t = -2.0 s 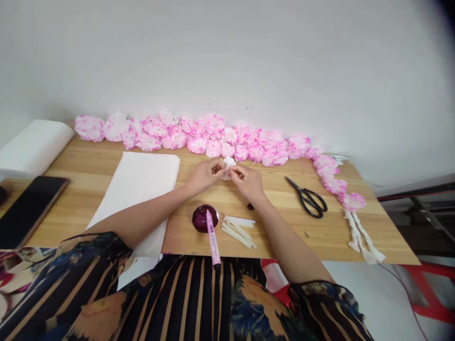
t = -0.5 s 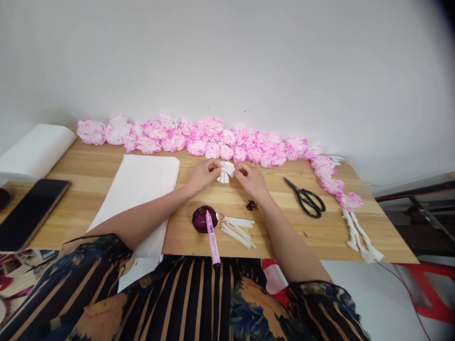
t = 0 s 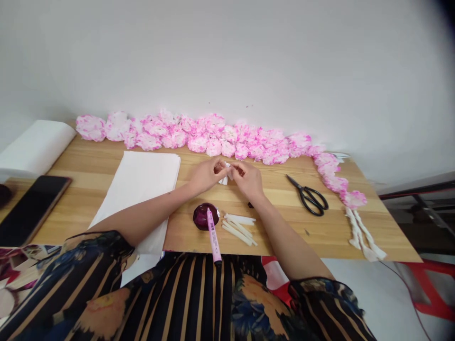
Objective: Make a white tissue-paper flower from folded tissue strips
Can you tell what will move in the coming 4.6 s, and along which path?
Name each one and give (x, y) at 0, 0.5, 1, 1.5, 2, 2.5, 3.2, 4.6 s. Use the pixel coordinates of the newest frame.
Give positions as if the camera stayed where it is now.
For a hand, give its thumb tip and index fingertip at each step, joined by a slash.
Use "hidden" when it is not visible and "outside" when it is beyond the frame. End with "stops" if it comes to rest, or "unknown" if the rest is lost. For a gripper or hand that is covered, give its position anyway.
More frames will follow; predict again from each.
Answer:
white tissue-paper flower: (226, 172) (227, 169) (227, 169) (229, 164) (228, 172) (230, 167) (231, 165) (227, 161)
right hand: (231, 167)/(227, 168) (235, 164)/(230, 164) (233, 166)/(230, 169) (236, 165)/(234, 166) (231, 166)/(229, 169) (236, 164)/(234, 167) (236, 164)/(233, 167) (238, 163)/(237, 165)

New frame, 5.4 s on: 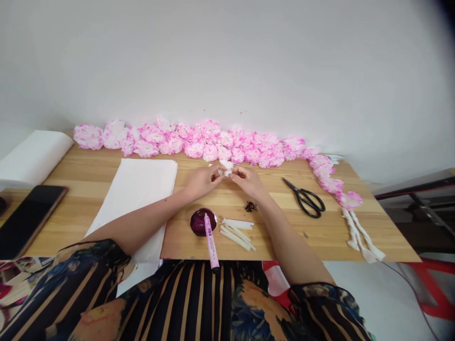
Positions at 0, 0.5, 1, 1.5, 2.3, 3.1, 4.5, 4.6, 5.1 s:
white tissue-paper flower: (226, 168) (224, 171) (225, 170) (225, 168) (227, 165) (223, 179) stops
left hand: (224, 176)/(225, 173) (222, 175)/(217, 178) (225, 179)/(218, 180) (221, 175)/(220, 175) (224, 173)/(221, 174) (222, 179)/(222, 180) (222, 176)/(219, 179) stops
right hand: (230, 175)/(231, 178) (234, 168)/(231, 166) (227, 173)/(227, 178) (235, 170)/(234, 163) (233, 172)/(232, 163) (228, 178)/(224, 179) (231, 176)/(228, 181) (231, 175)/(228, 179) (231, 172)/(229, 176)

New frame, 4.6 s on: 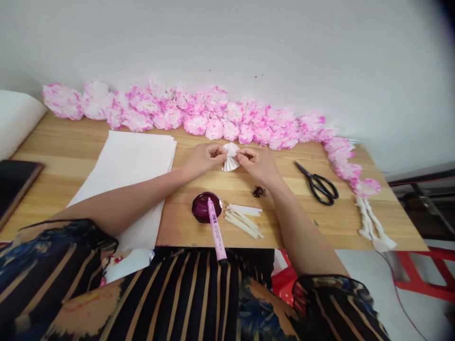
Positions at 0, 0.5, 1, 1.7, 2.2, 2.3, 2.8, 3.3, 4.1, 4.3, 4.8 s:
right hand: (238, 156)/(234, 159) (239, 152)/(236, 156) (238, 152)/(235, 153) stops

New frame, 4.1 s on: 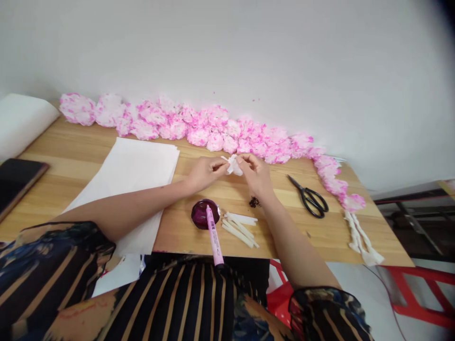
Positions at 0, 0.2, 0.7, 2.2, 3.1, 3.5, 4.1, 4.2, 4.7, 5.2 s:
left hand: (229, 165)/(224, 176) (230, 168)/(226, 177) (231, 164)/(225, 174) (231, 170)/(223, 177) (228, 169)/(227, 174) (234, 168)/(228, 173) (227, 157)/(223, 162) (226, 155)/(222, 161) (228, 158)/(225, 159) (227, 165)/(225, 166)
right hand: (236, 160)/(234, 162) (234, 162)/(234, 164) (234, 161)/(232, 163) (235, 163)/(233, 160) (234, 160)/(233, 164) (234, 160)/(232, 164) (248, 151)/(241, 148) (241, 156)/(240, 147) (238, 159)/(240, 150) (237, 160)/(237, 152)

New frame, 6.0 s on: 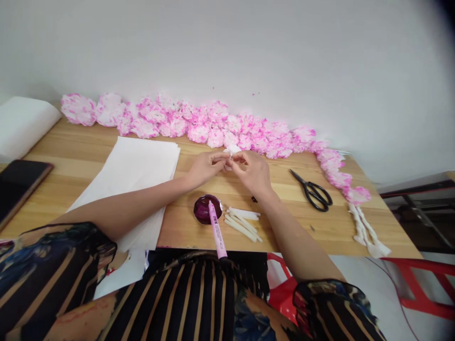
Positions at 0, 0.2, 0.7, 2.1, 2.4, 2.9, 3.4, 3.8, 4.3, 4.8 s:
white tissue-paper flower: (232, 153) (232, 153) (228, 161) (227, 164) (228, 160) stops
left hand: (226, 162)/(234, 160) (227, 165)/(236, 161) (228, 161)/(227, 164) stops
right hand: (231, 161)/(232, 162) (234, 161)/(233, 162) (231, 164)/(229, 166) (233, 160)/(230, 162) (234, 160)/(233, 160) (232, 159)/(228, 160) (236, 155)/(232, 159) stops

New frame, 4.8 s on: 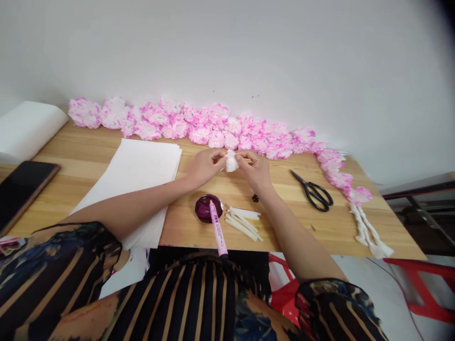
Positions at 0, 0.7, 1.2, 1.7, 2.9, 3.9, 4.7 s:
right hand: (236, 156)/(233, 159) (235, 158)/(234, 160) (234, 158)/(231, 161) (234, 158)/(232, 162) (237, 154)/(235, 157) (239, 151)/(235, 151) (246, 148)/(241, 151)

